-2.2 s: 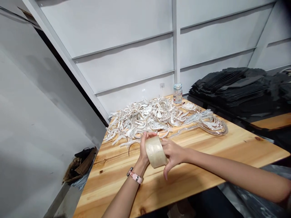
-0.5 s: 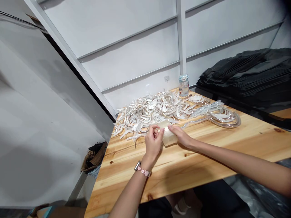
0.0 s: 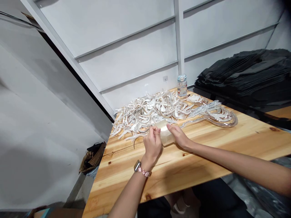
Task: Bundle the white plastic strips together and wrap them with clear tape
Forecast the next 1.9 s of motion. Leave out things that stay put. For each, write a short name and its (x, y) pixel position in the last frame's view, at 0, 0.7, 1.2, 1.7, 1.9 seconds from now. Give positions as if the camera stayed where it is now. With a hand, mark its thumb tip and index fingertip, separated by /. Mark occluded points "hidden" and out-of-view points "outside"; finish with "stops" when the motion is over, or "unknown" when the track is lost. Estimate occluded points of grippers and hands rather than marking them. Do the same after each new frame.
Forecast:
left hand: (159, 130)/(160, 132) (158, 126)/(157, 140) (172, 137)/(161, 141) (176, 141)/(164, 143) (176, 140)/(164, 142)
right hand: (166, 125)/(161, 132) (167, 121)/(159, 128) (171, 127)/(163, 129) (174, 124)/(166, 129) (176, 125)/(166, 131)

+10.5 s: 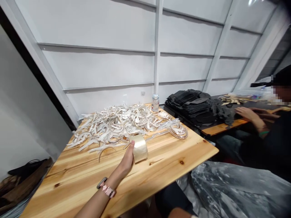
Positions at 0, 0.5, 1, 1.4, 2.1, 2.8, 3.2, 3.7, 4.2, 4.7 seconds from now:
roll of clear tape: (139, 148) (135, 150) (131, 153) (136, 149) stops
bunch of white plastic strips: hidden hidden (139, 111) (145, 117) (151, 119) (152, 122) (152, 118) (150, 118) (149, 119) (152, 120)
curved white plastic strip: hidden hidden hidden (145, 137) (149, 151) stops

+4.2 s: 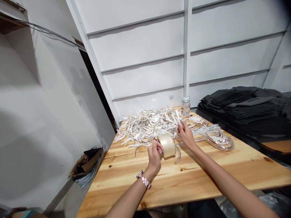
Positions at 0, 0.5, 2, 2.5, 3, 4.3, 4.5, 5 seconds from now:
bunch of white plastic strips: (179, 121) (182, 122) (167, 133) (148, 136) (151, 136) (159, 138) (161, 139) (153, 139)
curved white plastic strip: (179, 153) (179, 153) (179, 153) (187, 144) hidden hidden hidden hidden
left hand: (155, 139)/(164, 151) (155, 139)/(164, 151) (154, 135)/(155, 138) (142, 134)/(143, 133) (147, 135)/(148, 135) (154, 135)/(153, 138) (151, 135)/(150, 137) (145, 132)/(145, 135)
right hand: (178, 125)/(177, 125) (185, 121)/(185, 127) (174, 130)/(174, 131) (186, 142)/(189, 143) (178, 128)/(175, 126) (175, 133)/(170, 132) (170, 140)/(167, 135) (169, 134)/(161, 132)

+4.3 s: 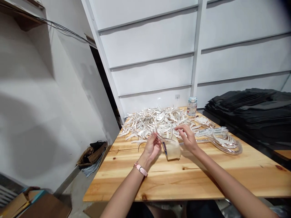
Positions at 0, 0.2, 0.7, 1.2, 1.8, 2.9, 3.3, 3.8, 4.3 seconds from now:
bunch of white plastic strips: (163, 136) (165, 136) (157, 136) (172, 144) (171, 139) (178, 143) stops
left hand: (158, 133)/(157, 135) (155, 132)/(154, 134) (150, 129)/(149, 131) (166, 140)/(164, 144) (178, 148)/(174, 150) (186, 153)/(181, 158) (188, 155)/(183, 155) (189, 154)/(182, 158) (189, 160)/(183, 158)
right hand: (179, 132)/(175, 131) (174, 139)/(171, 133) (173, 132)/(165, 130) unknown

